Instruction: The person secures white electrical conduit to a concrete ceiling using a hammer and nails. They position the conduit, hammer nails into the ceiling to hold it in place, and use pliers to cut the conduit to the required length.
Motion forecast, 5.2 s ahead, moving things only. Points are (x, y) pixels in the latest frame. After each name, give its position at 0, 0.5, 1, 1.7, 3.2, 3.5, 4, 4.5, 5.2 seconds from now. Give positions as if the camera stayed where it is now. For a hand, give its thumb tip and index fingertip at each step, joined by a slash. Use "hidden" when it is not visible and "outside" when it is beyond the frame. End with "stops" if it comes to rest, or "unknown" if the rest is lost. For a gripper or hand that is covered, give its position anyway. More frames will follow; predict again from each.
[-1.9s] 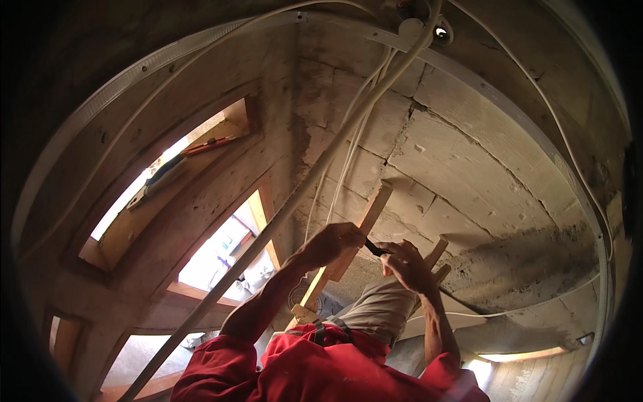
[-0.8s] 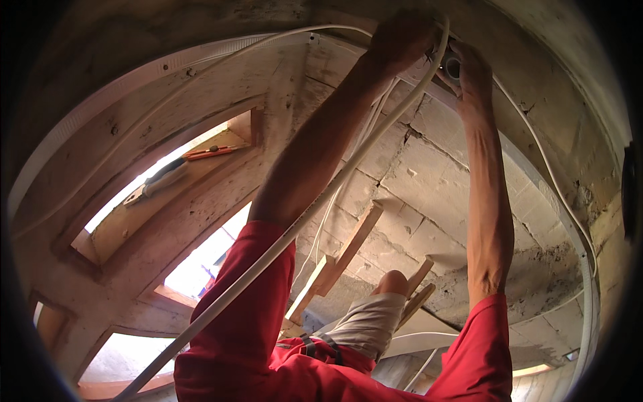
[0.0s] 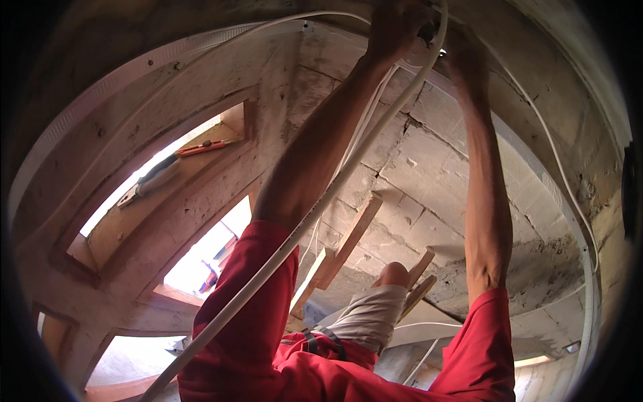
roll of black electrical tape: hidden hidden hidden hidden (445, 43) (432, 31) (408, 12) hidden hidden
long white cable with printed lettering: (316, 211) (325, 217) (336, 217) (333, 211) (332, 205) (335, 209) (271, 204) (296, 195) (278, 186)
left hand: (426, 20)/(423, 15) (422, 18)/(422, 11) (434, 23)/outside (425, 27)/(422, 14) (437, 22)/(433, 12) (432, 19)/(433, 14) (403, 6)/(402, 4) (427, 17)/(411, 5) (422, 10)/outside
right hand: (440, 31)/(437, 30) (426, 14)/(428, 15) (428, 17)/(425, 12) (427, 14)/(423, 10) (432, 44)/(448, 27) (440, 42)/(447, 30) (411, 3)/(417, 12) (436, 11)/outside (430, 10)/outside

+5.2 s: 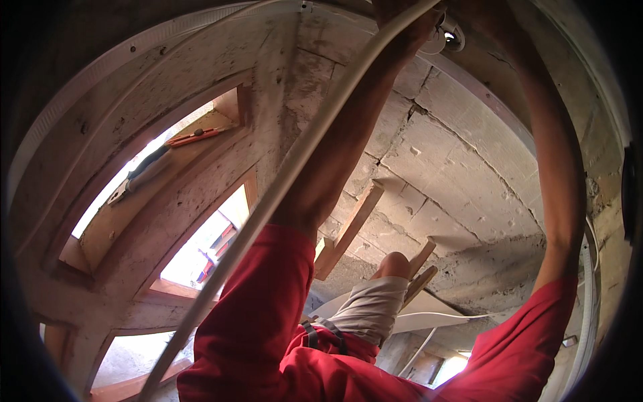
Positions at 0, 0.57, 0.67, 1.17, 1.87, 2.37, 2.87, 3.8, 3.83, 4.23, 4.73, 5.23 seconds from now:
long white cable with printed lettering: (281, 181) (343, 186) (386, 194) (384, 187) (341, 193) (311, 189) (391, 214) (483, 218) (470, 211) (298, 175) (227, 182) (258, 177)
left hand: outside (442, 13)/outside (439, 15)/outside (444, 6)/outside (441, 4)/(437, 8) outside (462, 8)/(457, 1) outside outside outside outside outside
right hand: outside (447, 4)/outside (452, 11)/outside (462, 20)/(461, 0) (437, 45)/(439, 37) (395, 4)/(400, 1) outside (447, 6)/outside (446, 10)/outside (430, 15)/outside outside outside

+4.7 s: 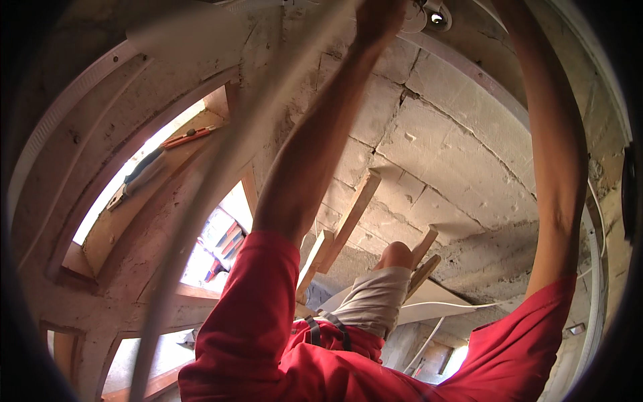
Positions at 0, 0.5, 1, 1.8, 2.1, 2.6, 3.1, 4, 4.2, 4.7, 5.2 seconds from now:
long white cable with printed lettering: (216, 181) (247, 174) (294, 182) (352, 187) (289, 186) (251, 181) (348, 204) (368, 195) (312, 191) (251, 173) (380, 212)
right hand: outside outside (416, 0)/outside outside outside (409, 4)/outside outside outside (441, 6)/outside outside outside

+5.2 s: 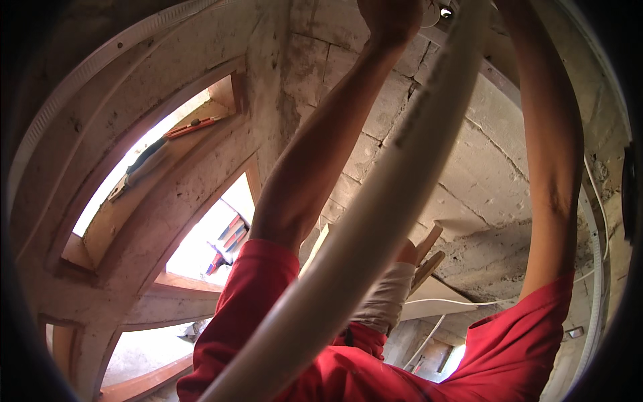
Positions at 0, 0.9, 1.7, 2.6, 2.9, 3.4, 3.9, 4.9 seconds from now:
long white cable with printed lettering: (387, 206) (443, 185) (394, 185) (337, 179) (432, 192) (378, 185) (322, 171) (451, 172)
right hand: outside outside outside outside outside outside outside (356, 186)/(356, 152)

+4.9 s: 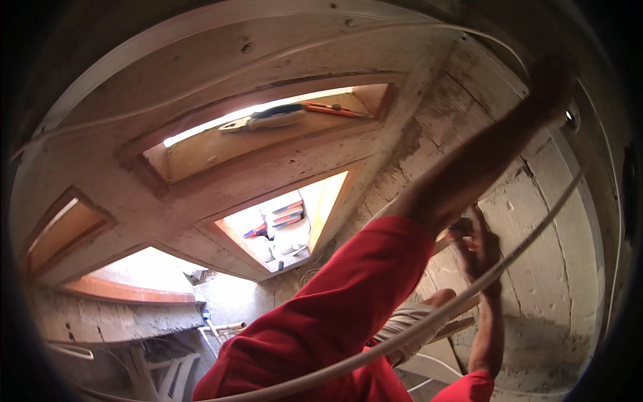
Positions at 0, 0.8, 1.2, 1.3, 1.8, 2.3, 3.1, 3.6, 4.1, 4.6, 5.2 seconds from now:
roll of black electrical tape: (462, 227) (272, 173) (201, 154) stops
long white cable with printed lettering: (522, 246) (427, 234) (427, 234) (427, 234) (441, 223) (444, 222) (444, 206) (455, 221) (428, 195) (459, 195) (459, 195)
left hand: (567, 78)/(563, 69) (508, 96)/(500, 78) (536, 59)/(527, 48) (542, 61)/(537, 52) (549, 76)/(550, 70) (552, 78)/(547, 71) (545, 82)/(537, 75) (547, 72)/(539, 75) (545, 73)/(537, 76) (547, 72)/(540, 75) (541, 83)/(535, 68)
right hand: (453, 228)/(463, 199) (186, 165)/(184, 151) (418, 186)/(416, 175) (505, 148)/(505, 139) (561, 80)/(562, 70) (566, 78)/(571, 77) (561, 66)/(567, 60) (560, 74)/(563, 69) (556, 63)/(563, 62) (575, 96)/(573, 88) (548, 104)/(560, 79)

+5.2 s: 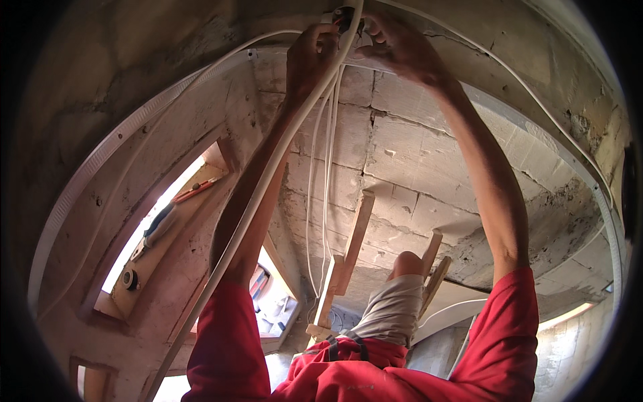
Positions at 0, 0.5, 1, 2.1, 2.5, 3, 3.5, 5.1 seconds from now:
left hand: (341, 35)/(332, 26) (364, 30)/(360, 22) (347, 24)/(347, 20) (359, 32)/(357, 27) (360, 32)/(357, 26) (362, 36)/(366, 31) (357, 34)/(362, 29) (366, 24)/(369, 23)
right hand: (359, 47)/(358, 15) (385, 32)/(383, 23) (372, 44)/(372, 28) (383, 25)/(378, 19) (382, 32)/(383, 23) (386, 28)/(387, 24) (384, 25)/(384, 20) (375, 22)/(384, 26)

